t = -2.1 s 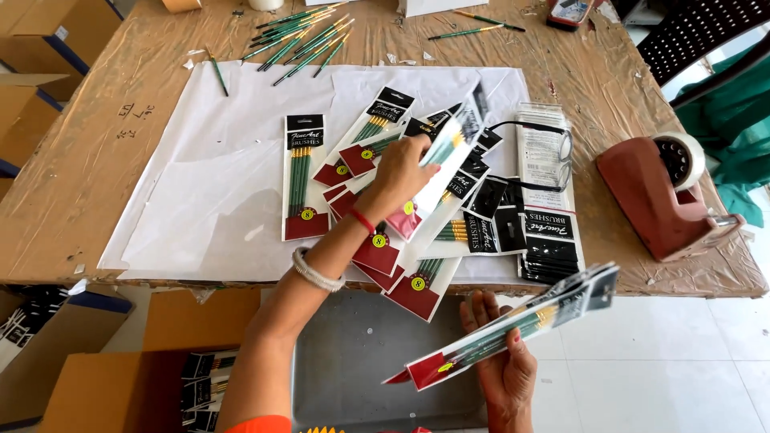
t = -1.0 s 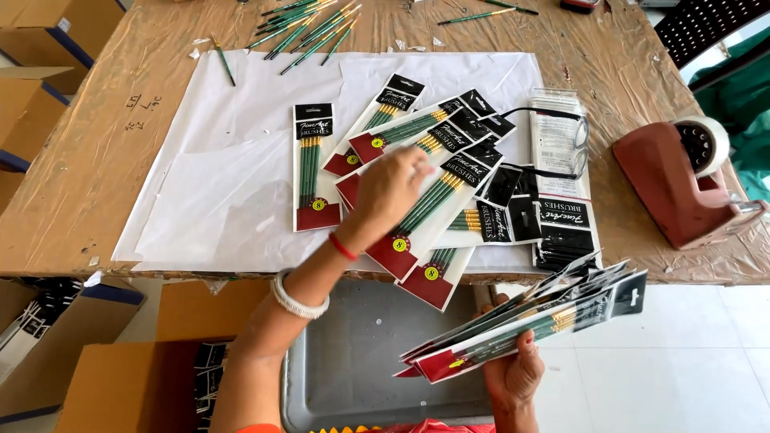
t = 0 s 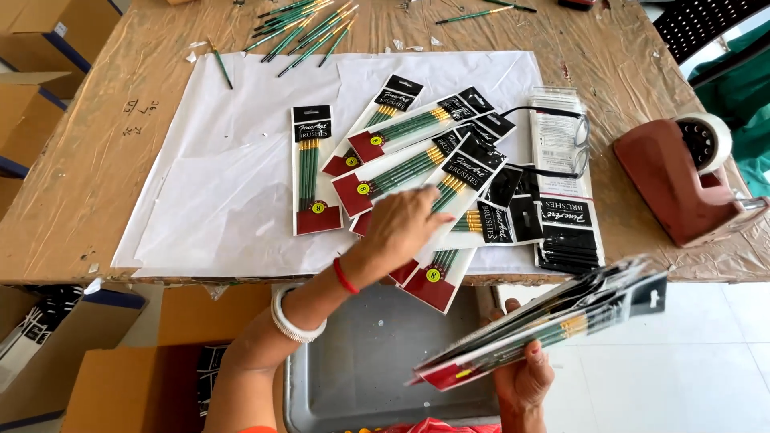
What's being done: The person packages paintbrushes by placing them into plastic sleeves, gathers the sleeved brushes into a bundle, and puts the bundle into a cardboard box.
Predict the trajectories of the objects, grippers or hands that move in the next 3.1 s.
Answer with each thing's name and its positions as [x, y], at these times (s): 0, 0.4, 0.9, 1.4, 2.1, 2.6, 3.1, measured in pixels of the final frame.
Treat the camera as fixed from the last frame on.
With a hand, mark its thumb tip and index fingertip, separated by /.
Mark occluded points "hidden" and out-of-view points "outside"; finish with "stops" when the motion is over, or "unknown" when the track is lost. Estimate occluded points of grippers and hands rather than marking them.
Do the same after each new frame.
bundle of sleeved brush packets: [541, 325] [530, 341] [531, 339] [534, 322] [527, 331] [537, 317] [524, 321]
sleeved brush packet: [439, 202] [465, 192] hidden hidden hidden hidden hidden
sleeved brush packet: [403, 171] [403, 171] [411, 157] hidden hidden hidden hidden
sleeved brush packet: [413, 125] [413, 125] [413, 125] [413, 125] [426, 111] hidden hidden
sleeved brush packet: [374, 123] [374, 123] [374, 123] [374, 123] [374, 123] [376, 121] [480, 268]
left hand: [456, 228]/[440, 208] [449, 217]/[446, 194] [408, 171]/[381, 150] [469, 256]/[480, 243] [419, 150]/[412, 134] [376, 151]/[346, 125] [454, 248]/[445, 231]
right hand: [531, 344]/[527, 301] [539, 356]/[516, 309] [547, 355]/[518, 305] [538, 347]/[516, 286] [550, 349]/[518, 293] [555, 345]/[528, 285] [555, 345]/[521, 283]

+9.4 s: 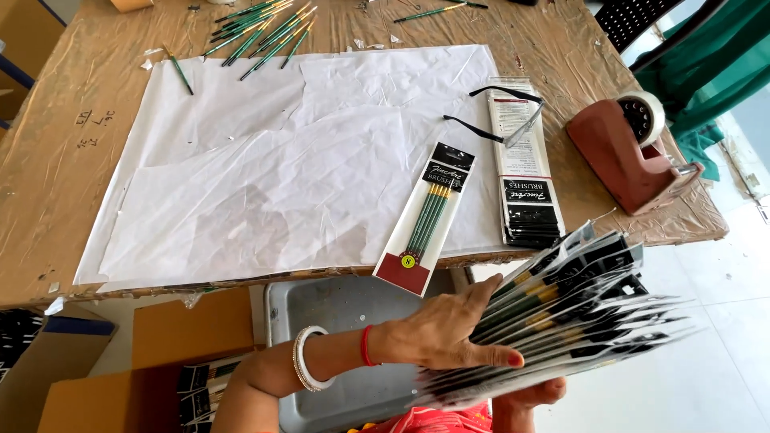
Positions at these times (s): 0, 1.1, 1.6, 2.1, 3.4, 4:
bundle of sleeved brush packets: [547, 325] hidden hidden [470, 288] [200, 432] [200, 432]
grey metal tray: [361, 349] [361, 349] [361, 349] [361, 349] [366, 333] [364, 358]
left hand: [506, 367]/[495, 269] [498, 287]/[492, 283] [435, 229]/[416, 189] outside/[367, 298] outside [150, 424]/[140, 422]

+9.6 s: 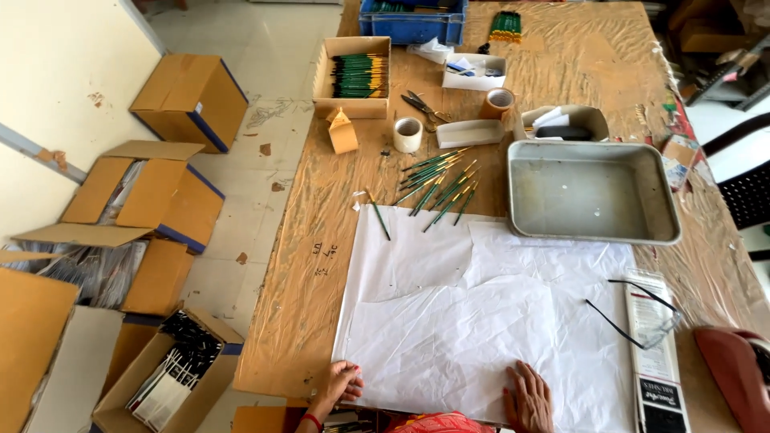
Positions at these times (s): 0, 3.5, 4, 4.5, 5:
left hand: [356, 366]/[357, 372] outside [752, 135]/[735, 131] [643, 117]/[631, 118] [580, 71]/[568, 71]

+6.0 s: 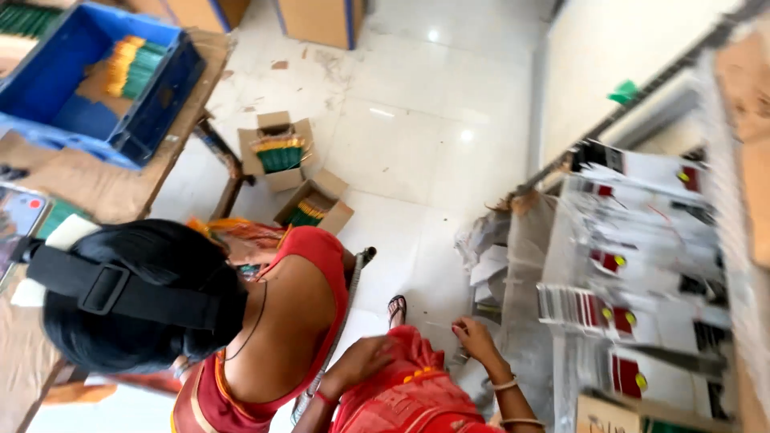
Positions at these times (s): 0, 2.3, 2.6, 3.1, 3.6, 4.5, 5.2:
bunch of green paintbrushes: [14, 18] [14, 18] [14, 18] [14, 18] outside [3, 52] outside
left hand: [391, 355]/[391, 340] outside outside [72, 72]/[81, 91] [38, 81]/[73, 95] [56, 87]/[68, 101] outside
right hand: [454, 329]/[455, 326] outside outside outside outside outside outside

